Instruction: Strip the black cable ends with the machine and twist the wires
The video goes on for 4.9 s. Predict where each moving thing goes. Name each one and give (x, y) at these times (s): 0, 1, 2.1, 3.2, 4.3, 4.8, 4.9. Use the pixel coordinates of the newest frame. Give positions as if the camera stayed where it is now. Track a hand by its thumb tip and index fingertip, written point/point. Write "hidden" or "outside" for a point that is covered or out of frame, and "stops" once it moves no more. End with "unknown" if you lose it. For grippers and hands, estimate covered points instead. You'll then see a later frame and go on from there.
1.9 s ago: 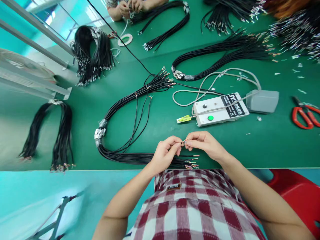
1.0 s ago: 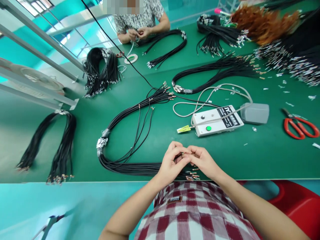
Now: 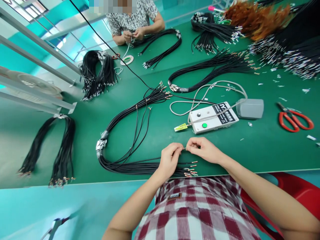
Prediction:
black cable: (184, 148) (171, 133) (173, 129) (177, 142) (174, 143) (171, 132) (171, 132)
left hand: (181, 148)/(184, 150) (171, 131)/(171, 136) (172, 128)/(173, 132) (175, 141)/(177, 145) (173, 141)/(173, 146) (170, 130)/(171, 133) (171, 130)/(172, 134)
right hand: (186, 148)/(189, 152) (182, 126)/(183, 126) (200, 126)/(198, 124) (181, 140)/(181, 140) (185, 133)/(185, 133) (182, 124)/(184, 129) (182, 124)/(184, 130)

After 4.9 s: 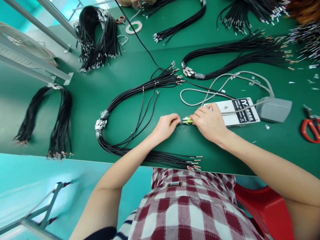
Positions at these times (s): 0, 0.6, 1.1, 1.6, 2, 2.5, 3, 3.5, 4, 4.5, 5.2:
black cable: (179, 123) (181, 121) (181, 121) (170, 126) (130, 95) (139, 102) stops
black cable: hidden hidden hidden hidden hidden hidden (174, 159) (186, 143) (192, 138) (192, 140) (190, 141)
left hand: (180, 120)/(180, 125) (181, 119)/(182, 123) (180, 120)/(180, 123) (166, 129)/(166, 129) (131, 98)/(130, 100) (172, 157)/(171, 159) (173, 158)/(172, 161) (183, 146)/(182, 146) (193, 139)/(193, 141) (194, 141)/(192, 142) (193, 141)/(190, 142)
right hand: (193, 116)/(194, 122) (199, 121)/(196, 116) (224, 130)/(221, 129) (212, 148)/(211, 148) (209, 148)/(206, 145) (209, 148)/(206, 146) (209, 149)/(205, 148) (207, 150)/(200, 147) (205, 142)/(201, 140) (198, 136)/(196, 137) (197, 138)/(195, 141)

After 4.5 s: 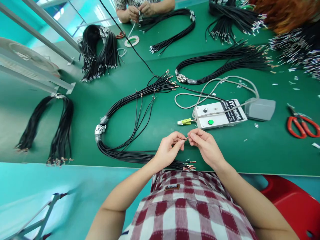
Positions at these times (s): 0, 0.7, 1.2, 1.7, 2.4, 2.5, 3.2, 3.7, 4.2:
left hand: (186, 140)/(185, 141) (185, 139)/(183, 142) (186, 140)/(183, 141) (185, 139)/(182, 141) (185, 140)/(182, 142) (185, 140)/(182, 142) (184, 142)/(185, 146) (185, 143)/(186, 143) (183, 137)/(179, 139)
right hand: (189, 134)/(188, 137) (189, 137)/(187, 140) (189, 135)/(187, 136) (188, 138)/(187, 140) (187, 137)/(186, 138) (187, 137)/(186, 138) (187, 142)/(188, 146) (192, 139)/(192, 143) (188, 138)/(186, 140)

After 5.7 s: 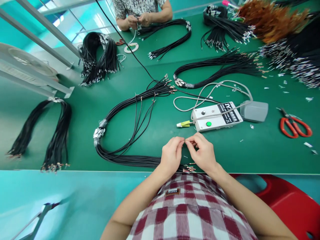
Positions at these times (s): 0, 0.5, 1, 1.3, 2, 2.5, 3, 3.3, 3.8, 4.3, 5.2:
black cable: (184, 140) (182, 137) (173, 128) (173, 126) (174, 126) (174, 126) (119, 96) hidden hidden hidden hidden
black cable: hidden hidden hidden hidden hidden hidden hidden hidden hidden (171, 169) (178, 145)
left hand: (182, 142)/(185, 142) (180, 136)/(182, 141) (172, 127)/(173, 131) (172, 125)/(173, 129) (174, 124)/(175, 128) (172, 125)/(174, 129) (123, 96)/(128, 96) (152, 117)/(149, 116) (166, 165)/(165, 168) (173, 171)/(167, 167) (179, 145)/(181, 149)
right hand: (187, 140)/(186, 143) (186, 138)/(187, 134) (187, 125)/(184, 123) (186, 120)/(185, 126) (187, 125)/(182, 123) (212, 134)/(210, 132) (201, 146)/(199, 143) (201, 146)/(199, 142) (200, 146)/(197, 143) (196, 154)/(191, 152) (187, 139)/(185, 141)

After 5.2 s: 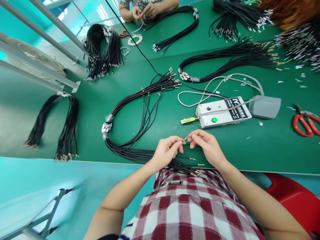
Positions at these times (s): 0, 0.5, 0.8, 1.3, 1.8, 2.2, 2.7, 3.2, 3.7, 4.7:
left hand: (183, 141)/(185, 144) (182, 139)/(183, 144) (183, 139)/(183, 144) (185, 143)/(182, 145) (183, 143)/(183, 147) (183, 143)/(182, 148) (185, 142)/(180, 145) (184, 144)/(182, 149) (183, 142)/(182, 146) (180, 133)/(177, 136)
right hand: (191, 135)/(189, 137) (185, 137)/(186, 137) (189, 134)/(187, 136) (190, 135)/(188, 138) (192, 137)/(190, 140) (189, 138)/(188, 140) (187, 139)/(186, 143) (192, 140)/(190, 137) (193, 144)/(189, 141) (186, 138)/(187, 140)

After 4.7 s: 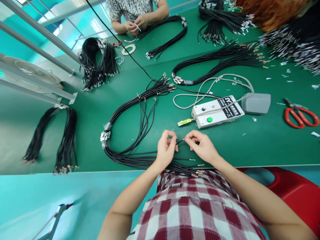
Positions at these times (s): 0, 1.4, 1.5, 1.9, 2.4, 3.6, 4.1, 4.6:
black cable: (178, 142) (181, 138) (178, 135) (174, 125) (176, 124) (137, 99) hidden hidden
black cable: hidden hidden hidden hidden hidden hidden (188, 160) (180, 144)
left hand: (177, 135)/(175, 138) (179, 138)/(180, 141) (177, 135)/(177, 137) (175, 124)/(173, 126) (175, 123)/(175, 125) (137, 101)/(136, 98) (187, 162)/(189, 162) (179, 145)/(181, 145)
right hand: (184, 139)/(184, 141) (184, 137)/(184, 139) (185, 131)/(185, 131) (188, 120)/(185, 122) (189, 118)/(187, 124) (205, 142)/(201, 140) (203, 141)/(200, 138) (191, 140)/(188, 138)

